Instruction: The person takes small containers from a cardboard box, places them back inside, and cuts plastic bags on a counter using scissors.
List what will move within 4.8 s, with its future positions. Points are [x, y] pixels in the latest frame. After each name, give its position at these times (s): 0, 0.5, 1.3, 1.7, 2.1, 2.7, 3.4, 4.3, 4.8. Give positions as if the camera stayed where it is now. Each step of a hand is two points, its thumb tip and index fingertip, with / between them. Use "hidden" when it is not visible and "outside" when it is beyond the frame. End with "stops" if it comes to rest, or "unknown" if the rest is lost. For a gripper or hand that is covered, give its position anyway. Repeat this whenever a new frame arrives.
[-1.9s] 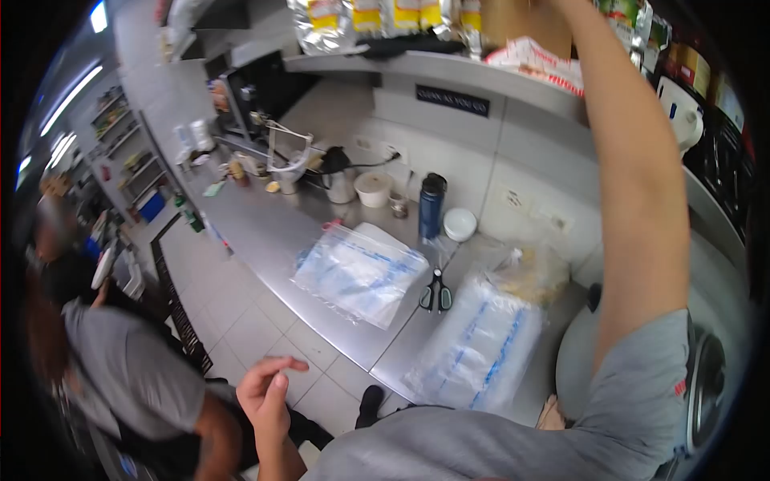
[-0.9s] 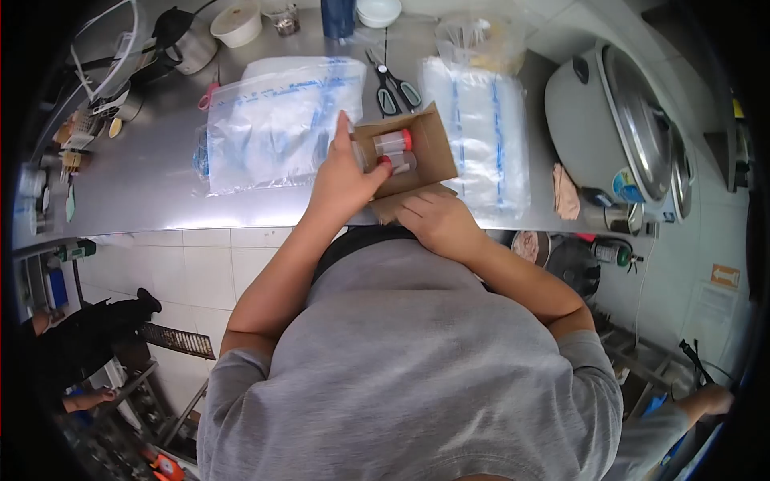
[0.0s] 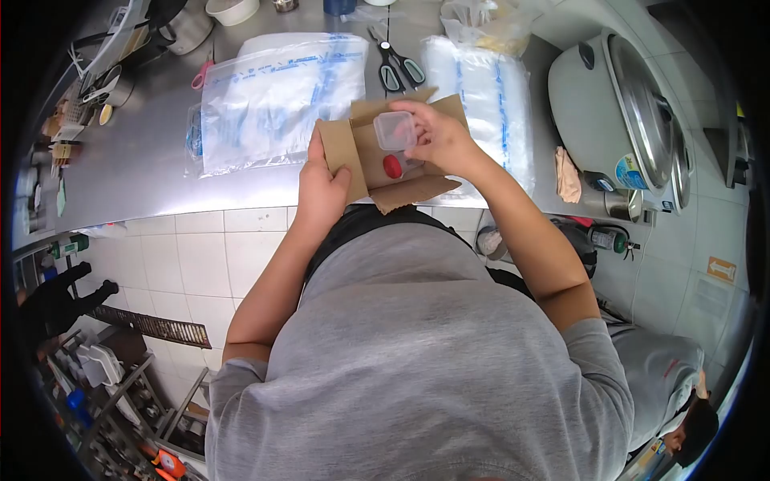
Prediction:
small cardboard box: [387, 153] [393, 162] [413, 152] [413, 152] [413, 152] [415, 142] [398, 134] [426, 95] hidden
small jar with red lid: [401, 166] [393, 157] [482, 25] [463, 33] [434, 94] [418, 167] hidden hidden hidden
left hand: [343, 166]/[315, 123] [348, 174]/[320, 128] [371, 106]/[357, 60] [389, 88]/[384, 51] [365, 94]/[372, 41] [391, 200]/[379, 140] [363, 154]/[350, 117] [408, 145]/[422, 104] unknown
right hand: [410, 157]/[392, 116] [410, 163]/[393, 139] [512, 45]/[463, 28] [447, 77]/[487, 50] [455, 119]/[478, 89] [455, 166]/[459, 139] [436, 135]/[429, 89] [426, 151]/[452, 94] unknown

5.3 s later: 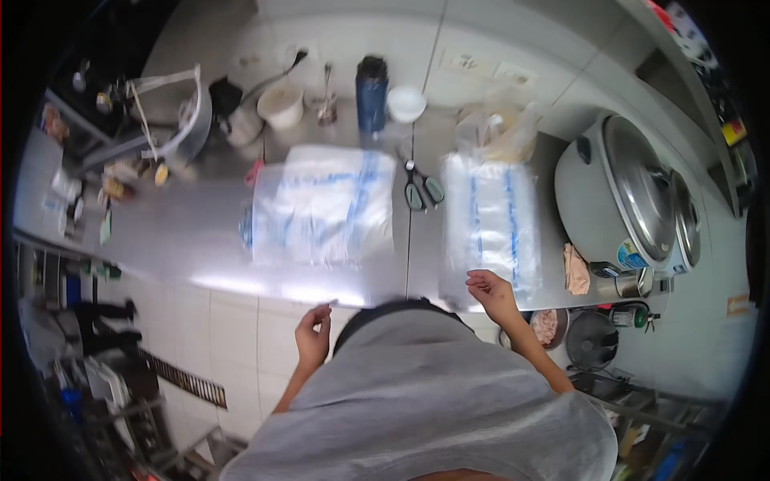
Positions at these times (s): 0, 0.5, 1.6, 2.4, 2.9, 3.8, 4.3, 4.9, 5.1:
black and green scissors: [417, 184] [417, 184] [417, 184] [417, 184] [417, 184] [417, 184] [417, 184] [417, 173] [438, 209]
clear plastic bag with blue print: [321, 214] [321, 214] [320, 202] [320, 194] [318, 193] [314, 197] [322, 188] [324, 184] [346, 198]
left hand: [328, 307]/[327, 299] [327, 242]/[322, 223] [354, 228]/[345, 199] [361, 217]/[355, 215] [353, 217]/[350, 216] [352, 208]/[345, 191] [318, 188]/[316, 191] [344, 225]/[353, 212] [345, 234]/[350, 213]
right hand: [467, 283]/[467, 268] [415, 248]/[414, 231] [387, 178]/[396, 182] [375, 208]/[384, 219] [366, 212]/[374, 220] [376, 217]/[380, 227] [384, 232]/[393, 235] [422, 191]/[435, 174] [423, 211]/[441, 200]

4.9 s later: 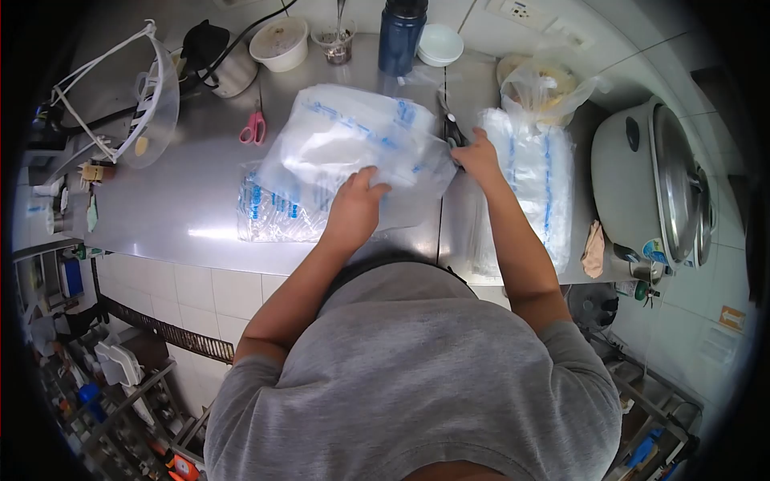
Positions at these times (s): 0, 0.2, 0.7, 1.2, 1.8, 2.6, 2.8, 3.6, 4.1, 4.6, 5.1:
black and green scissors: [452, 130] [478, 179] [543, 204] [465, 217] [531, 293] [524, 238] [530, 236] [556, 287] [565, 295] stops
clear plastic bag with blue print: [359, 162] [392, 178] [420, 189] [438, 189] [452, 203] [443, 209] [437, 199] [453, 207] [449, 208] [460, 212] [445, 213]
left hand: [373, 198]/[384, 183] [374, 209]/[381, 185] [375, 210]/[390, 174] [411, 223]/[430, 190] [423, 238]/[455, 214] [450, 201]/[452, 170] [477, 238]/[483, 225] [488, 246]/[482, 244] [489, 228]/[490, 233] [498, 241]/[497, 244] [485, 240]/[486, 244]
right hand: [460, 153]/[474, 133] [465, 181]/[480, 165] [516, 190]/[557, 184] [456, 210]/[471, 190] [501, 290]/[503, 267] [492, 235]/[508, 220] [492, 239]/[504, 223] [524, 278]/[505, 287] [533, 290]/[510, 297] [551, 273]/[508, 286] [549, 266]/[507, 290]

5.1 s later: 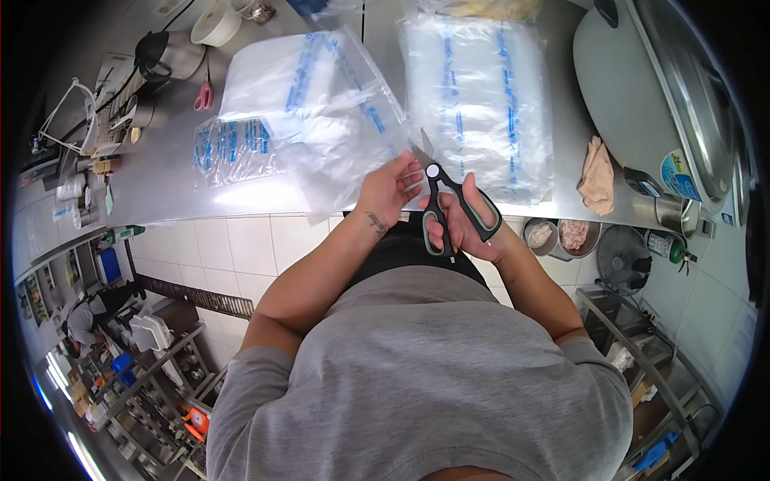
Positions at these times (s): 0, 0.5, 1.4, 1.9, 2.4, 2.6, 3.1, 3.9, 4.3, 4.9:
black and green scissors: [443, 192] [436, 192] [436, 182] [427, 200] [351, 108] [336, 85] [333, 182] [343, 192] [348, 200] [352, 191]
clear plastic bag with blue print: [344, 126] [342, 129] [359, 124] [358, 101] [219, 61] [243, 68] [297, 73] [328, 88] [335, 94] [328, 102]
left hand: [403, 151]/[412, 159] [391, 147]/[397, 154] [415, 163]/[410, 152] [330, 130]/[333, 128] [110, 119]/[116, 93] [221, 100]/[215, 75] [316, 126]/[320, 101] [333, 131]/[343, 141] [343, 141]/[351, 145] [347, 163]/[351, 181]
right hand: [477, 172]/[421, 209] [465, 174]/[414, 209] [458, 179]/[414, 196] [436, 206]/[414, 207] [321, 122]/[346, 96] [315, 105]/[330, 92] [332, 193]/[329, 194] [362, 191]/[330, 201] [380, 200]/[327, 205] [375, 196]/[334, 187]

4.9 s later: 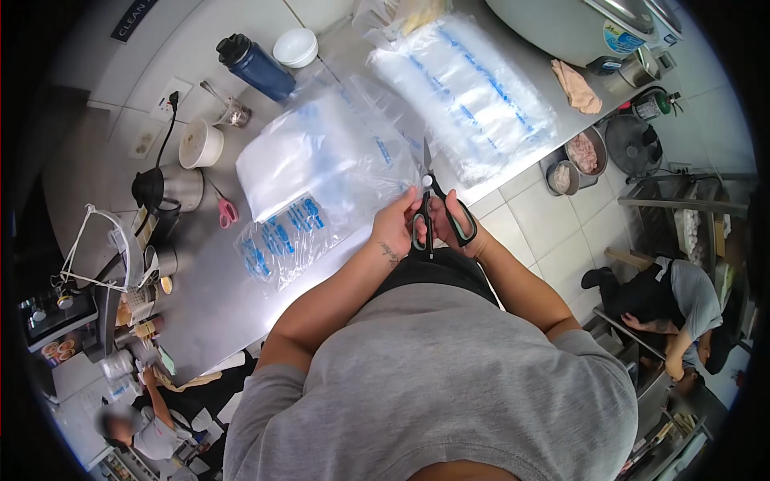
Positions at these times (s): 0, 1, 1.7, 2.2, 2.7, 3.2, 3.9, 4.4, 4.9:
black and green scissors: [433, 200] [424, 196] [416, 138] [393, 173] [418, 153] [420, 201] [404, 194] [412, 161] [400, 143]
clear plastic bag with blue print: [361, 147] [359, 148] [362, 163] [343, 191] [354, 196] [362, 183] [358, 177] [354, 183] [350, 182]
left hand: [408, 188]/[419, 202] [394, 205]/[398, 216] [396, 227]/[398, 239] [365, 266]/[365, 280] [353, 280]/[344, 300] [377, 172]/[371, 171] [367, 167]/[363, 168] [388, 187]/[384, 164] [394, 195]/[378, 164]
right hand: [457, 189]/[413, 209] [450, 182]/[403, 212] [423, 130]/[390, 145] [401, 162]/[374, 186] [411, 160]/[404, 162] [424, 201]/[407, 213] [414, 190]/[392, 208] [422, 158]/[395, 169] [398, 140]/[389, 152]

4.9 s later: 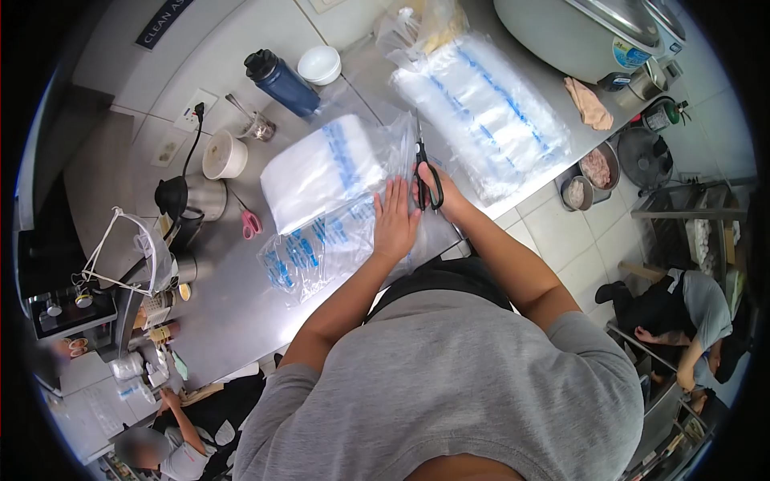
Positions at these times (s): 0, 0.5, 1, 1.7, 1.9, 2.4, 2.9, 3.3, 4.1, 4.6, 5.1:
black and green scissors: [423, 162] [497, 134] [513, 188] [493, 183] [489, 182] [487, 180] [480, 167] [484, 127] [578, 131] [602, 175] [587, 150]
clear plastic bag with blue print: [375, 198] [392, 197] [400, 198] [398, 207] [399, 208] [398, 206] [403, 198] [437, 179] [499, 131] [515, 130] [508, 124]
left hand: [418, 211]/[402, 182] [409, 235]/[408, 210] [440, 182]/[437, 182] [437, 182]/[430, 179] [446, 182]/[437, 174] [448, 181]/[449, 175] [471, 187]/[474, 180] [517, 204]/[522, 197] [498, 150]/[492, 148] [497, 122]/[494, 121] [527, 179]/[523, 156]
right hand: [423, 160]/[413, 171] [484, 142]/[483, 143] [521, 199]/[512, 205] [497, 179]/[494, 204] [488, 180]/[491, 199] [484, 179]/[488, 198] [477, 161]/[483, 188] [477, 119]/[480, 146] [563, 145]/[565, 136] [627, 167]/[588, 190] [604, 139]/[576, 161]

